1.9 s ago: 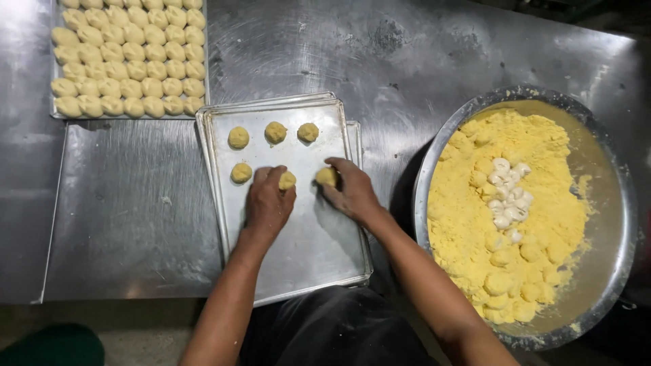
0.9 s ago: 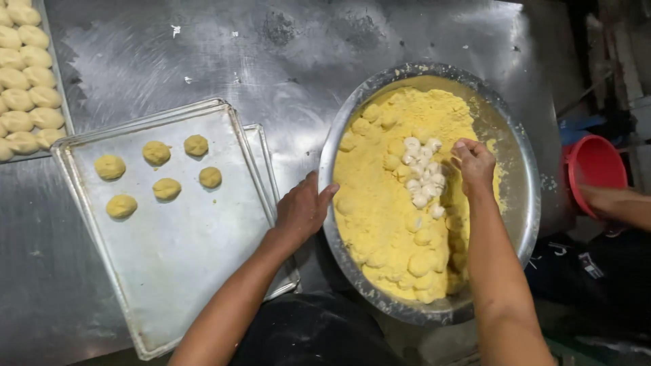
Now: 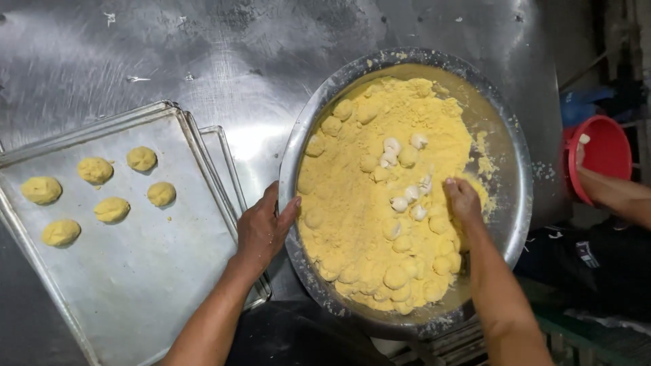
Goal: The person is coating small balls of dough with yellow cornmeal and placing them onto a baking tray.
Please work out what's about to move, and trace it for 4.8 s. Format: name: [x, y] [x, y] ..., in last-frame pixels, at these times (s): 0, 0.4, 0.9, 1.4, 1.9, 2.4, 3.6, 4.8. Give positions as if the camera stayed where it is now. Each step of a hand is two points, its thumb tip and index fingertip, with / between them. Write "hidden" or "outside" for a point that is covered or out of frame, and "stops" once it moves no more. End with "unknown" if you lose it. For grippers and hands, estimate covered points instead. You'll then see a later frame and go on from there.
left hand: [298, 201]/[280, 181] [298, 200]/[276, 179] [295, 201]/[277, 180] [297, 199]/[276, 177] [295, 201]/[278, 180] [300, 195]/[283, 179] [304, 195]/[288, 182] [305, 187]/[284, 178]
right hand: [445, 181]/[451, 181] [449, 155]/[429, 157] [447, 142]/[436, 138] [417, 187]/[405, 180] [418, 160]/[422, 161] [455, 158]/[436, 166] [410, 140]/[423, 130] [389, 125]/[392, 116]

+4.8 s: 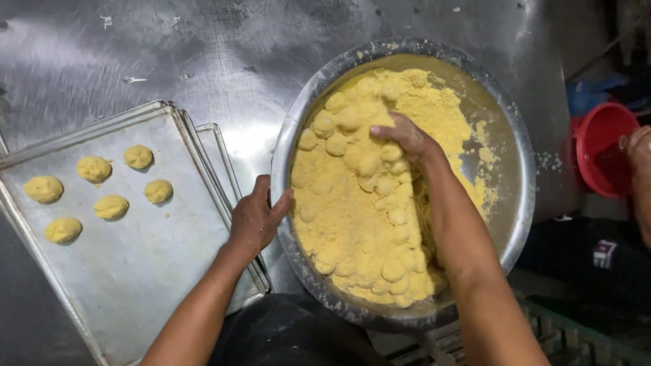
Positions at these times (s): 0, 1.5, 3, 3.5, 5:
yellow coated dough ball: hidden hidden [170, 213] [175, 227] [175, 227]
left hand: [291, 195]/[270, 187] [307, 187]/[288, 174] [132, 246]/[112, 226] [141, 249]/[114, 227] [380, 163]/[374, 159]
right hand: [377, 127]/[381, 118] [420, 196]/[423, 201] [167, 229]/[167, 201] [169, 241]/[175, 208] [384, 219]/[397, 199]

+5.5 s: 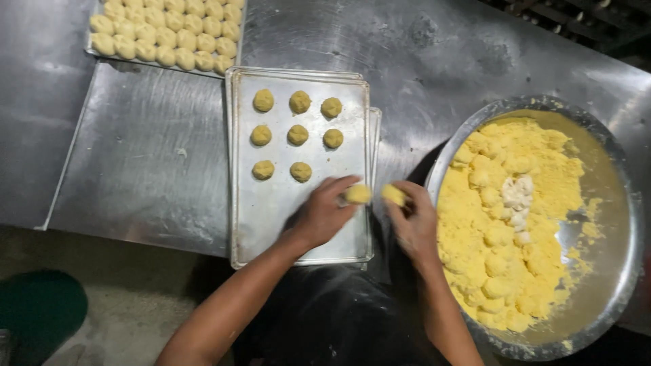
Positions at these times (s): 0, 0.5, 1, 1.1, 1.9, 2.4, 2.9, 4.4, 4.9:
yellow coated dough ball: [394, 194] [325, 182] [343, 174] stops
yellow coated dough ball: [357, 193] [255, 210] [251, 200] stops
yellow coated dough ball: hidden hidden hidden hidden [379, 196] [297, 207] [300, 211] [309, 197] [309, 197]
yellow coated dough ball: hidden hidden hidden hidden [458, 158] [371, 201] [333, 217] [346, 206] [346, 206]
yellow coated dough ball: hidden hidden hidden hidden hidden hidden hidden [453, 187] [371, 215]
yellow coated dough ball: hidden hidden hidden hidden hidden hidden hidden [538, 209] [494, 220]
left hand: [356, 205]/[359, 178] [253, 225]/[248, 199] [266, 213]/[246, 184] [287, 203]/[273, 176] [383, 208]/[384, 186] [297, 213]/[295, 194] [299, 223]/[296, 199] [455, 197]/[467, 169] [370, 229]/[375, 203]
right hand: [387, 200]/[398, 183] [326, 189]/[329, 172] [416, 177]/[424, 165] [462, 171]/[480, 158] [448, 166]/[456, 147] [366, 208]/[374, 185] [340, 196]/[350, 180] [479, 223]/[483, 201] [459, 222]/[471, 199]

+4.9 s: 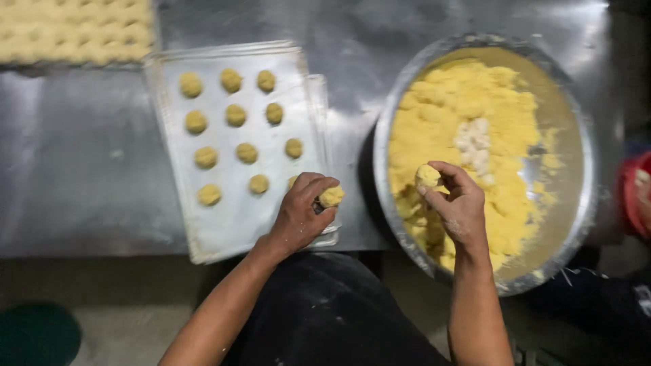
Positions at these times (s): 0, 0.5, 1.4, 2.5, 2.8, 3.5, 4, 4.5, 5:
metal baking tray: [240, 153] [240, 153] [240, 153] [240, 153] [240, 153] [240, 153] [272, 151] [270, 168] [368, 248]
yellow coated dough ball: [331, 196] [191, 239] [198, 238] [234, 232] stops
yellow coated dough ball: [427, 177] [240, 228] [282, 225] stops
yellow coated dough ball: hidden hidden hidden [288, 221] [296, 221] [331, 229] stops
left hand: [332, 211]/[333, 184] [219, 241]/[211, 222] [205, 235]/[191, 217] [210, 232]/[203, 218] [203, 240]/[196, 225] [218, 247]/[218, 250] [219, 247]/[225, 225] [205, 261]/[211, 230] [223, 293]/[247, 254]
right hand: [420, 190]/[428, 165] [247, 234]/[251, 215] [447, 185]/[459, 178] [328, 220]/[334, 201] [329, 221]/[336, 207] [352, 230]/[363, 220] [354, 223]/[354, 199] [344, 248]/[342, 221] outside/[379, 351]

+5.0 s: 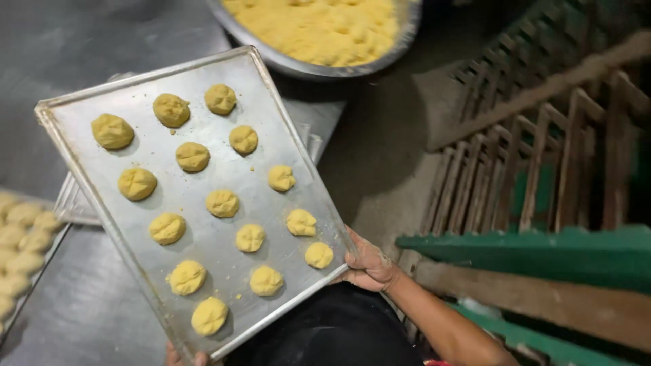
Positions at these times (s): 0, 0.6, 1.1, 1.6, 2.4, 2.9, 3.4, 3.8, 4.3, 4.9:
metal baking tray: [209, 198] [528, 208] outside outside outside outside outside outside hidden hidden
left hand: [208, 341]/[191, 302] [352, 280]/[345, 241] [493, 273]/[474, 244] [512, 234]/[496, 210] outside outside outside outside [440, 168]/[428, 159] [281, 141]/[270, 134]
right hand: [348, 255]/[331, 223] [501, 321]/[489, 279] [557, 311]/[543, 278] [580, 319]/[567, 276] [497, 339]/[493, 331] unknown

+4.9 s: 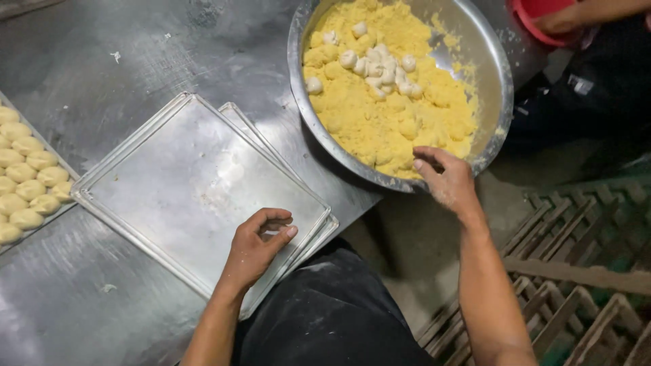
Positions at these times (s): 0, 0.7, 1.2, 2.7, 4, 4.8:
left hand: [294, 231]/[290, 217] [328, 98]/[316, 87] [325, 43]/[314, 37] [345, 22]/[323, 30] [360, 37]/[340, 31] outside
right hand: [418, 164]/[419, 152] [395, 49]/[394, 46] outside [406, 28]/[403, 41] [415, 49]/[407, 65] outside

